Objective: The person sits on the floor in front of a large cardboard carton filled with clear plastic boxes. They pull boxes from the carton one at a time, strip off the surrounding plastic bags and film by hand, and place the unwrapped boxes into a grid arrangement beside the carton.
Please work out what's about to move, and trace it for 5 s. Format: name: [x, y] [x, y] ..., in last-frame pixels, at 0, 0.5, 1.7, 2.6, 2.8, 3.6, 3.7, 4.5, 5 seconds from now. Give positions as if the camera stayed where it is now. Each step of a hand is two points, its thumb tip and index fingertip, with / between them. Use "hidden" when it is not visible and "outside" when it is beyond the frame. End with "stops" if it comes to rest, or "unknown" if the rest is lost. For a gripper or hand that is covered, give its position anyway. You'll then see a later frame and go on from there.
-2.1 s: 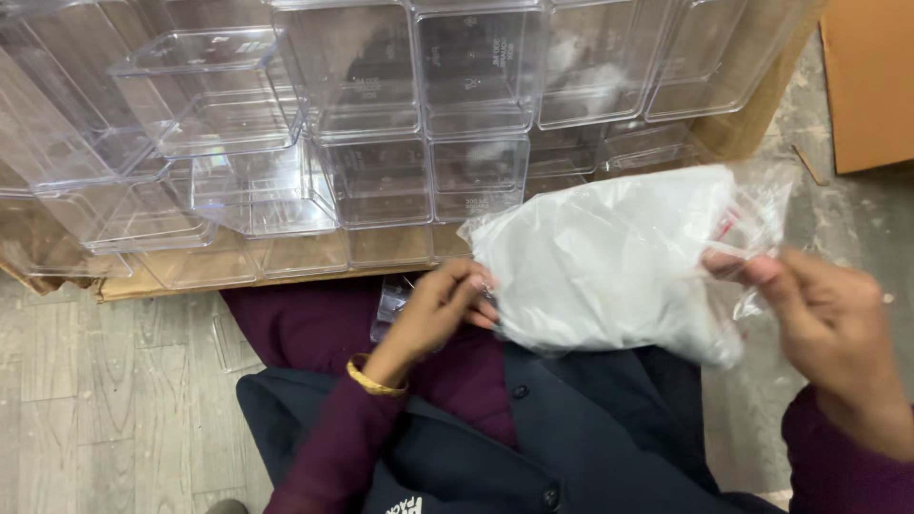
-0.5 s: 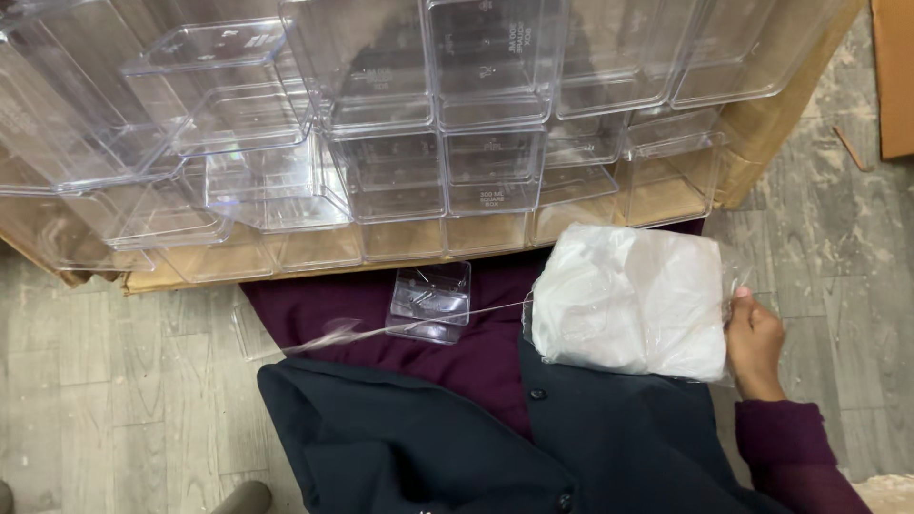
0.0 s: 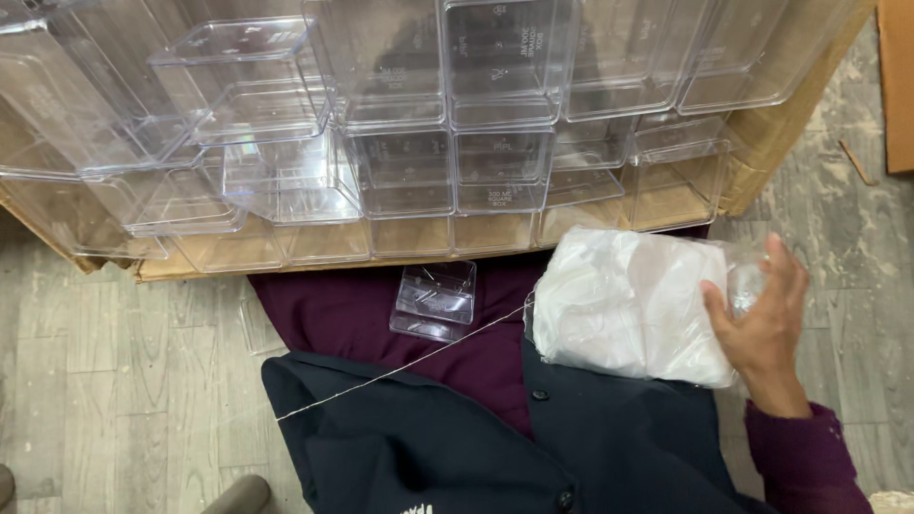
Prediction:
stack of white plastic bags: [631, 307] [624, 304] [605, 215] [579, 222] [575, 232] [481, 259] [468, 254] [368, 317] [368, 317]
clear plastic outer wrapper: [700, 303] [725, 291] hidden hidden hidden hidden hidden hidden hidden
white string: [407, 366] [444, 346] [441, 268] [362, 169] stops
clear plastic box: [434, 300] [434, 300] [395, 320] outside stops
left hand: [271, 317]/[249, 307] [385, 323]/[385, 317] [374, 356]/[351, 273] [444, 223]/[451, 206] [530, 304]/[525, 267] [425, 314]/[421, 304] [402, 307]/[394, 307] [464, 244]/[468, 217] [454, 221]/[452, 194]
right hand: [699, 289]/[771, 240] [634, 285]/[655, 237] [719, 205]/[696, 208] [622, 199]/[603, 184] [592, 201]/[586, 167] [519, 229]/[516, 219] [523, 212]/[519, 198] [532, 74]/outside [540, 32]/[559, 20]

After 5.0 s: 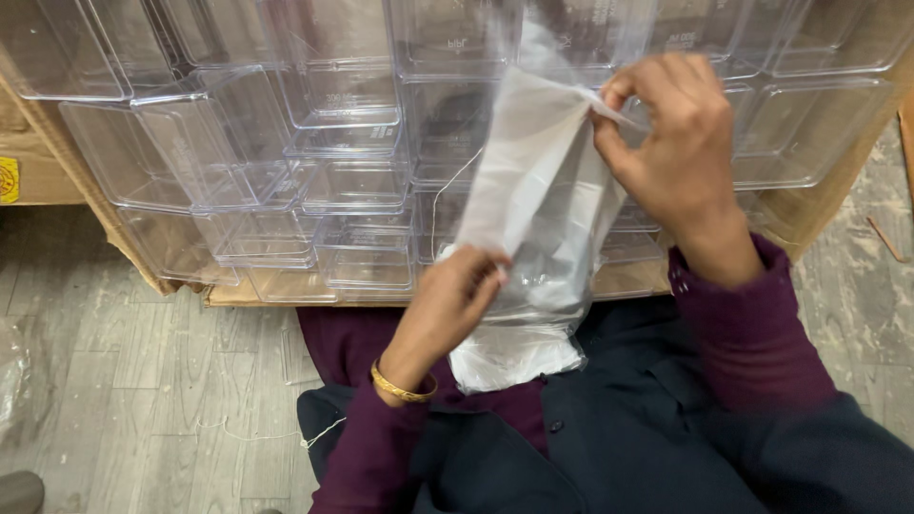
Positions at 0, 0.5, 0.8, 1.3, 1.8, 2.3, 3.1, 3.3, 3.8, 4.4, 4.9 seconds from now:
clear plastic box: [364, 250] [364, 250] [364, 250] [364, 250] [364, 250] [364, 250] [363, 244] [383, 201] [534, 210] [590, 293] [796, 312]
small bunch of thin white plastic bags: [543, 193] [447, 333] [409, 405] [410, 397] [401, 399] [398, 410] [342, 302] [218, 369] [362, 284] [372, 289] [452, 308]
thin translucent plastic bag: hidden hidden hidden hidden [396, 313] [400, 337] [369, 262] [395, 272] [539, 263] [586, 300] [809, 298]
left hand: [504, 273]/[503, 247] [378, 375]/[391, 316] [362, 329]/[364, 312] [377, 292]/[385, 287] [344, 281]/[349, 269] [296, 308]/[312, 328] [309, 227]/[289, 181] [302, 256]/[298, 248] [470, 183]/[482, 193] [498, 187]/[490, 182] [568, 211]/[546, 182]
right hand: [598, 116]/[618, 109] [492, 249]/[484, 209] [395, 306]/[392, 297] [409, 304]/[409, 295] [438, 278]/[430, 269] [470, 260]/[454, 286] [413, 206]/[410, 187] [485, 215]/[487, 197] [620, 191]/[616, 182] [613, 175]/[583, 173] [887, 277]/[839, 262]

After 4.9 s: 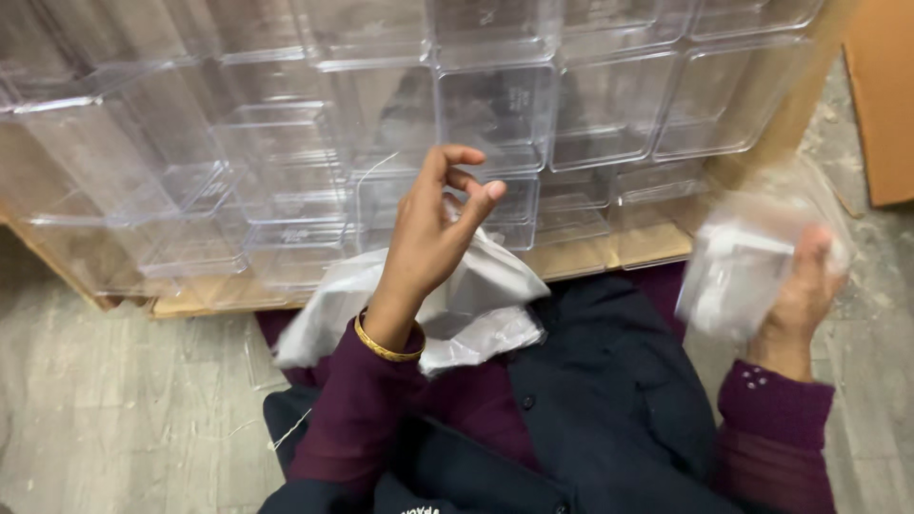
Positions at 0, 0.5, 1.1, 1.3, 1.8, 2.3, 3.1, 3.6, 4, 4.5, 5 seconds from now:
clear plastic box: [657, 214] [657, 214] [657, 214] [657, 214] [657, 214] [657, 214] [657, 214] [657, 214] [657, 214] [655, 214] [675, 234]
small bunch of thin white plastic bags: [393, 293] [394, 265] [381, 282] [384, 274] [388, 265] [456, 263] [420, 290] [419, 294] [422, 300] [439, 298] [272, 285]
thin translucent plastic bag: hidden hidden hidden hidden hidden hidden [546, 261] [579, 305] [625, 332] [640, 286] [442, 334]
large cardboard carton of clear boxes: [407, 143] [407, 143] [409, 132] [402, 129] [410, 120] stops
left hand: [501, 184]/[478, 157] [507, 176]/[496, 154] [494, 198]/[493, 181] [494, 196]/[495, 178] [482, 166]/[484, 146] [511, 229]/[504, 177] [540, 220]/[533, 216] [529, 237]/[531, 263] [571, 291]/[542, 298] [604, 239]/[605, 221] [409, 269]/[395, 254]
right hand: [826, 227]/[784, 216] [875, 156]/[854, 164] [752, 129]/[703, 115] [753, 144]/[699, 122] [810, 150]/[808, 134] [539, 241]/[531, 241] [586, 234]/[579, 226] [640, 247]/[624, 278] [789, 322]/[732, 336] [681, 255]/[682, 230] [724, 204]/[723, 187]

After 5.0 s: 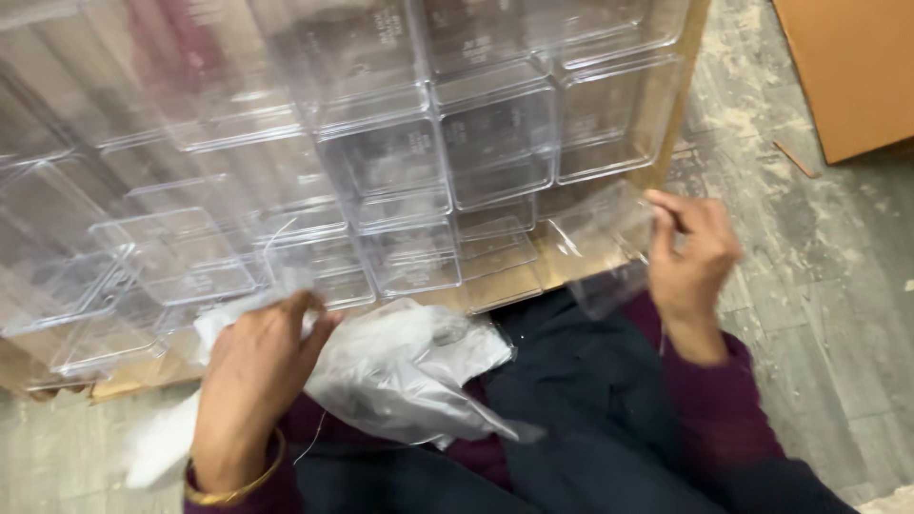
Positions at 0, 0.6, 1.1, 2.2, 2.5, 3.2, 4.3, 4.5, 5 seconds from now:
clear plastic box: [606, 250] [500, 333] [349, 335] [478, 334] [483, 330] [481, 328] [499, 321] [493, 319] [503, 308]
small bunch of thin white plastic bags: [214, 364] [367, 353] [369, 375] [366, 336] [369, 337] [373, 339] [371, 353] [370, 351] [372, 345]
thin translucent plastic bag: [400, 378] [497, 414] [422, 398] [456, 422] [458, 419] [466, 427] [462, 437] stops
left hand: [355, 321]/[343, 305] [445, 331]/[489, 283] [340, 304]/[411, 286] [435, 316]/[488, 326] [444, 305]/[491, 319] [447, 295]/[495, 312] [429, 282]/[504, 363] [429, 280]/[501, 359] [441, 288]/[497, 329]
right hand: [657, 206]/[652, 190] [505, 278]/[503, 228] [595, 370]/[577, 207] [533, 403]/[516, 252] [532, 398]/[520, 252] [522, 407]/[515, 255] [546, 346]/[491, 253] [532, 357]/[487, 254] [532, 363]/[548, 231]

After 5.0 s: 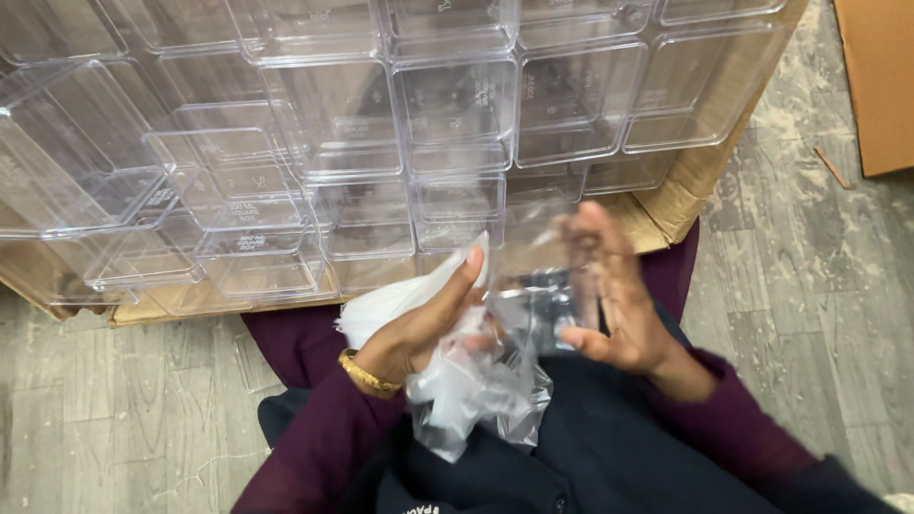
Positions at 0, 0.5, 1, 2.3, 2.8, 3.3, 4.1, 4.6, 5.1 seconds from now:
clear plastic box: [540, 278] [567, 206] [567, 206] [582, 285] [594, 318] [696, 300] hidden hidden hidden
small bunch of thin white plastic bags: [400, 303] [408, 259] [447, 222] [419, 277] [424, 268] [409, 281] [434, 288] [442, 285] [433, 287]
thin translucent plastic bag: [478, 397] [489, 361] [536, 332] [583, 302] [591, 313] [705, 279] hidden hidden hidden
left hand: [477, 253]/[524, 301] [520, 296]/[523, 286] [489, 279]/[495, 262] [515, 245]/[508, 241] [528, 224]/[520, 223] [486, 212]/[470, 192] [442, 179]/[461, 168] [488, 244]/[487, 198] [472, 256]/[491, 211]
right hand: [564, 335]/[596, 206] [558, 255]/[635, 195] [652, 323]/[625, 350] [632, 251]/[627, 231] [641, 244]/[633, 233] [736, 233]/[707, 247] [733, 177]/[735, 157] [522, 268]/[522, 252] [530, 248]/[528, 236]

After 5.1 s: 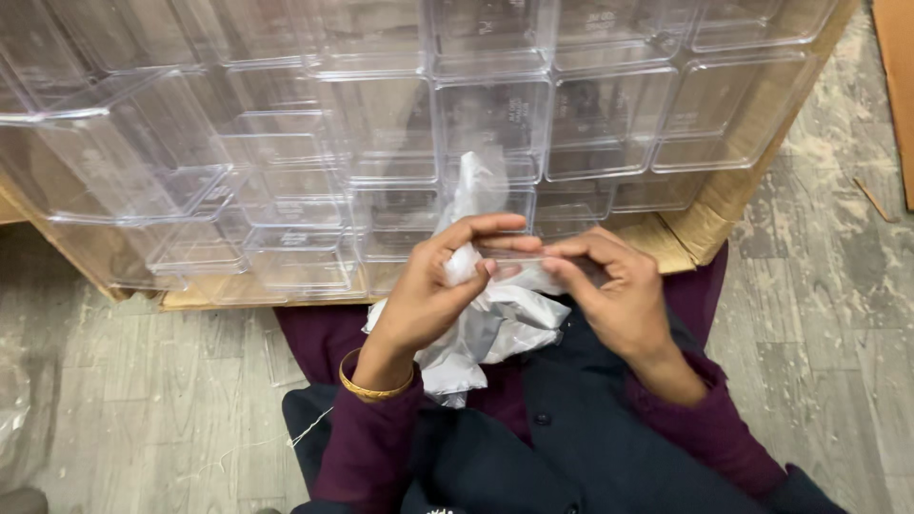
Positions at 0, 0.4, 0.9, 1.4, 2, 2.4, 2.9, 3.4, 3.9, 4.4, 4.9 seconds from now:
small bunch of thin white plastic bags: [457, 293] [429, 342] [422, 320] [418, 327] [411, 319] [420, 313] [433, 310] stops
thin translucent plastic bag: [517, 286] [636, 307] [572, 321] [575, 307] [582, 309] stops
left hand: [496, 265]/[516, 222] [436, 303]/[483, 246] [539, 298]/[550, 294] [488, 254]/[485, 282] [507, 273]/[497, 302] [530, 264]/[526, 235] [537, 273]/[546, 232] [538, 275]/[539, 246] [538, 277]/[540, 237] stops
right hand: [553, 261]/[552, 249] [668, 213]/[654, 213] [593, 244]/[584, 237] [672, 268]/[656, 301] [707, 306]/[680, 303] [623, 261]/[625, 241] [621, 259]/[591, 227] [618, 262]/[617, 213] stops

